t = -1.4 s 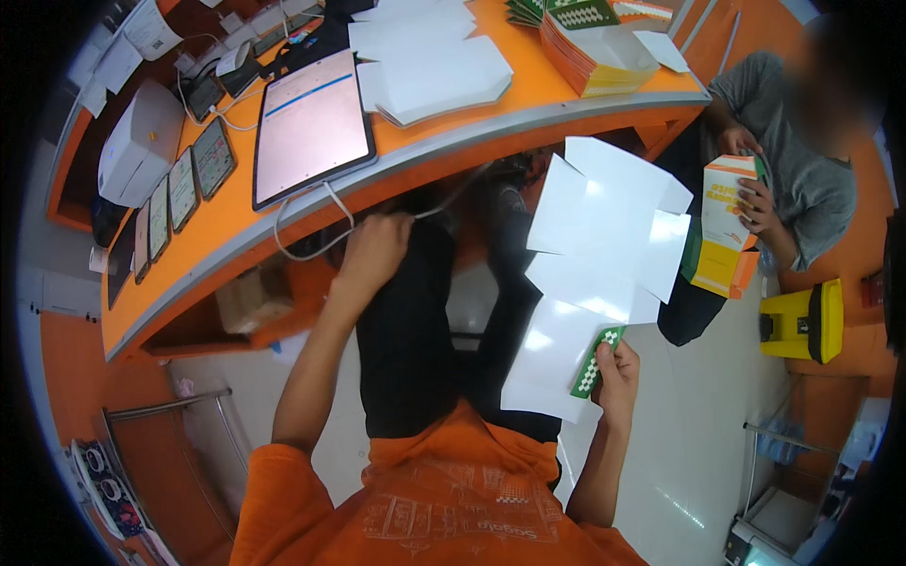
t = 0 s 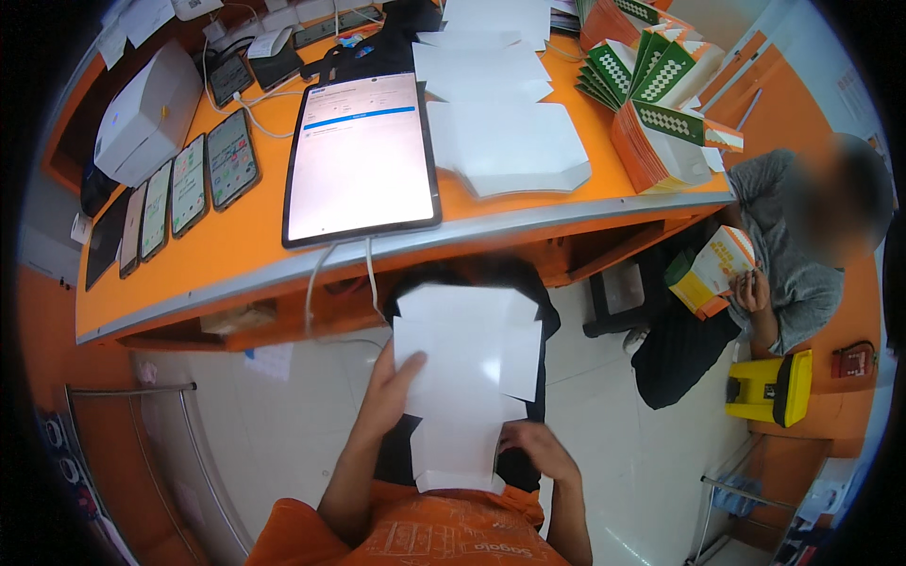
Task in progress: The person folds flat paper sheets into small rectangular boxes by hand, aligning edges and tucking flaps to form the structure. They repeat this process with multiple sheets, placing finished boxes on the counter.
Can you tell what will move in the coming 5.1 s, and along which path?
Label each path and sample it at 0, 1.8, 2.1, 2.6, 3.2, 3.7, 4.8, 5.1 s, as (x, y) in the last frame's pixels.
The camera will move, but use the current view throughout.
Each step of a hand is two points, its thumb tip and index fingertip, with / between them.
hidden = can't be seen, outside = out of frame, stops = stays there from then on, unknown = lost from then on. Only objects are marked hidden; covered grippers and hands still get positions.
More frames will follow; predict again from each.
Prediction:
white folding paper box with orange, yellow and green print: (464, 382) (459, 408) (461, 405) (458, 413) (461, 422) (457, 430) stops
left hand: (422, 356)/(419, 332) (422, 376)/(426, 353) (423, 380)/(438, 356) (417, 364)/(430, 350) (445, 428)/(449, 409) (469, 407)/(468, 398) (466, 400)/(463, 399) (477, 407)/(477, 397)
right hand: (518, 428)/(498, 422) (513, 369)/(525, 345) (504, 369)/(506, 345) (504, 360)/(503, 347) (513, 382)/(502, 358) (484, 420)/(501, 380) (495, 402)/(490, 395) (499, 409)/(497, 398)

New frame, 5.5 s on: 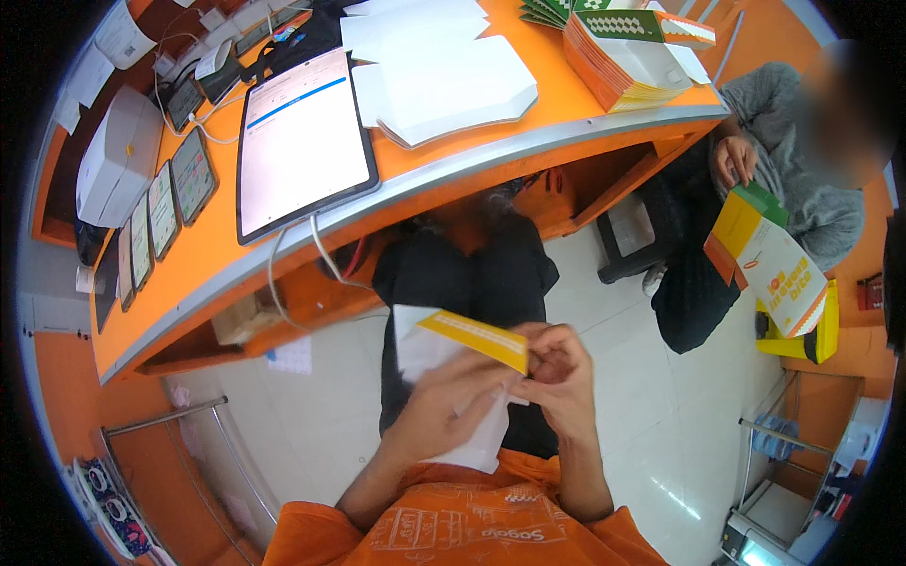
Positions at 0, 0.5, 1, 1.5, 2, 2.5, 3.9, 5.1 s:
white folding paper box with orange, yellow and green print: (459, 371) (497, 318) (499, 335) (501, 343) (488, 340) (494, 339) stops
left hand: (505, 403)/(512, 377) (507, 457)/(522, 445) (513, 435)/(501, 431) (504, 455)/(505, 446) (498, 449)/(501, 445) (504, 441)/(507, 435) (516, 433)/(518, 427) (512, 426)/(512, 418)
right hand: (509, 392)/(533, 353) (573, 411)/(581, 376) (528, 428)/(528, 424) (518, 443)/(516, 436) (517, 440)/(515, 439) (515, 442)/(518, 441) (516, 439)/(520, 436) (528, 438)/(535, 436)

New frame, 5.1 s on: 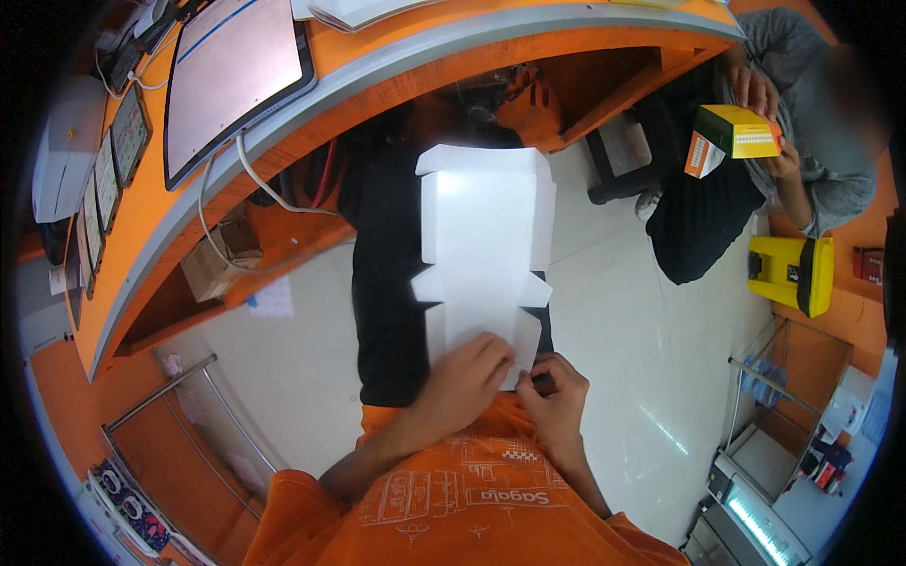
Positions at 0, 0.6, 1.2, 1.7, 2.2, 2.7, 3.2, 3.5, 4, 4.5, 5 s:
white folding paper box with orange, yellow and green print: (484, 262) (487, 264) (495, 270) (485, 337) (433, 369) (408, 335) (418, 332) (415, 348) (418, 352) (423, 352) (436, 359)
left hand: (502, 364)/(501, 356) (437, 321)/(424, 276) (437, 312)/(448, 297) (427, 331)/(409, 305) (487, 380)/(484, 342) (466, 349)/(448, 305) (478, 359)/(471, 330) (475, 368)/(467, 339) (478, 377)/(471, 347) (488, 361)/(481, 329) (503, 376)/(496, 341)
right hand: (520, 377)/(527, 375) (518, 328)/(532, 293) (522, 301)/(522, 315) (516, 349)/(529, 344) (502, 361)/(529, 351) (487, 365)/(503, 346) (506, 354)/(508, 344) (517, 354)/(512, 349) (507, 353)/(506, 348) (511, 363)/(518, 354) (505, 372)/(537, 342)

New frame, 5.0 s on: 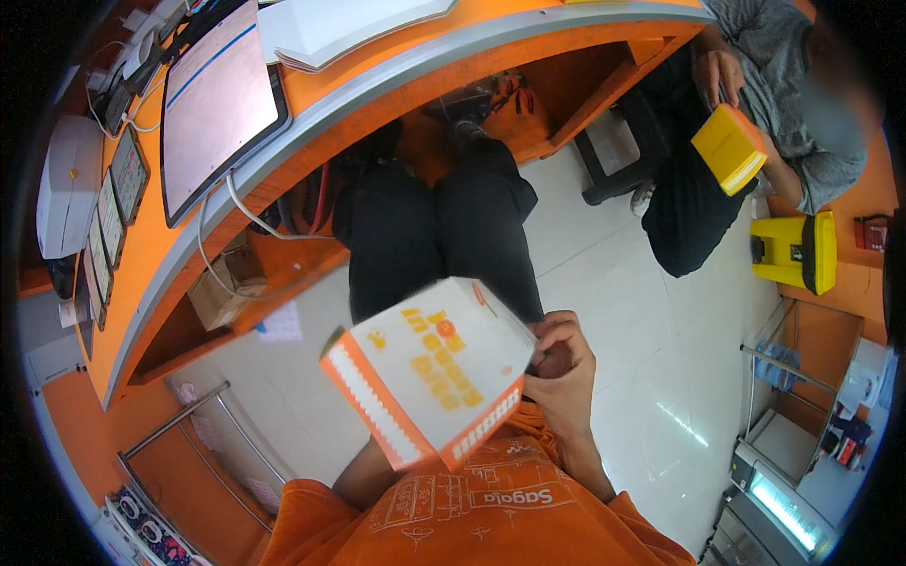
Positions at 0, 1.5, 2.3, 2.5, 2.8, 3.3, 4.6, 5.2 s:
white folding paper box with orange, yellow and green print: (432, 371) (468, 363) (466, 367) (471, 376) (471, 372) (471, 372) (482, 359) (470, 349)
left hand: (499, 383)/(491, 349) (498, 374)/(505, 355) (501, 370)/(505, 355) (501, 374)/(504, 354) (509, 372)/(507, 353) (508, 364)/(503, 337) (439, 335)/(442, 308) (415, 320)/(421, 299)
right hand: (500, 379)/(529, 347) (526, 362)/(525, 349) (521, 358)/(518, 352) (523, 363)/(518, 354) (520, 364)/(521, 357) (512, 366)/(519, 359) (491, 338)/(516, 321) (522, 317)/(519, 289)

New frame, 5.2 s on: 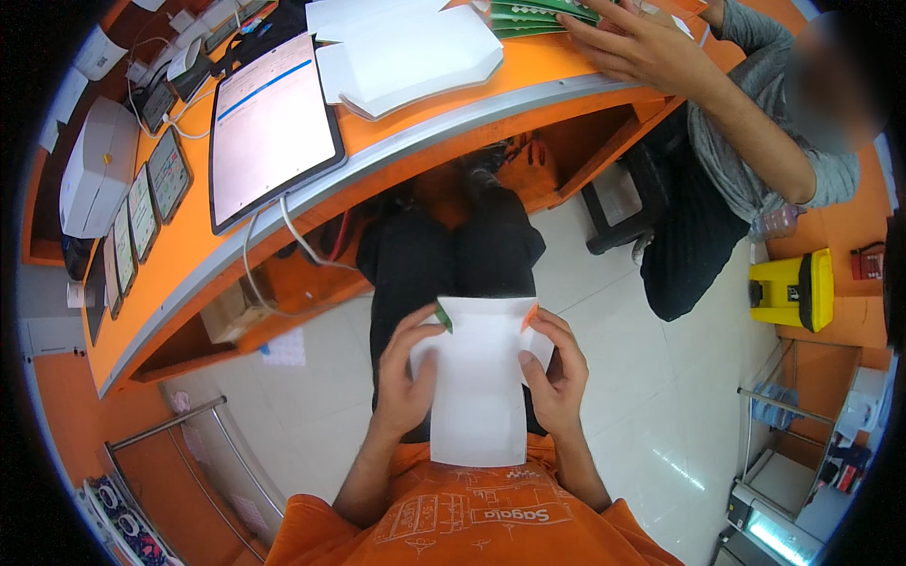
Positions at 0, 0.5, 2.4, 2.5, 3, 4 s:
white folding paper box with orange, yellow and green print: (481, 376) (473, 386) (469, 374) (472, 377) (473, 380) (467, 337)
left hand: (432, 348)/(439, 329) (448, 347)/(437, 342) (494, 373)/(493, 366) (493, 374)/(494, 364) (499, 373)/(506, 354) (485, 418)/(492, 401)
right hand: (529, 350)/(528, 325) (513, 346)/(521, 337) (506, 371)/(506, 358) (512, 371)/(511, 359) (511, 378)/(511, 368) (536, 380)/(534, 374)

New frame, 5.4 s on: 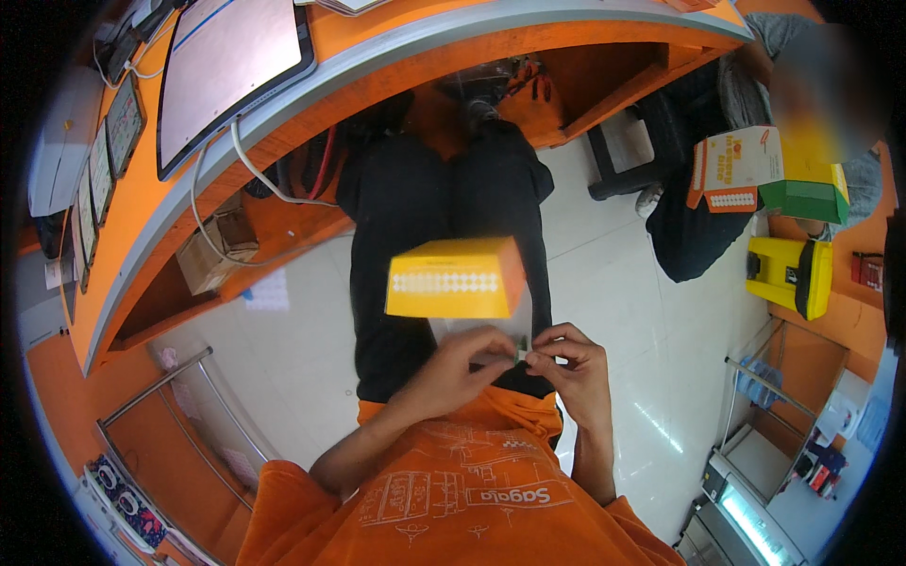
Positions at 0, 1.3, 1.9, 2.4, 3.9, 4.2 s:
white folding paper box with orange, yellow and green print: (462, 294) (530, 331) (481, 371) (484, 381) (520, 243) (540, 258)
left hand: (510, 363)/(514, 354) (503, 306)/(491, 314) (479, 297)/(466, 298) (480, 305)/(466, 328) (445, 223)/(431, 184) (479, 222)/(493, 209)
right hand: (529, 359)/(527, 351) (561, 380)/(574, 312) (517, 324)/(518, 306) (520, 300)/(516, 314) (610, 279)/(628, 228) (599, 280)/(599, 234)

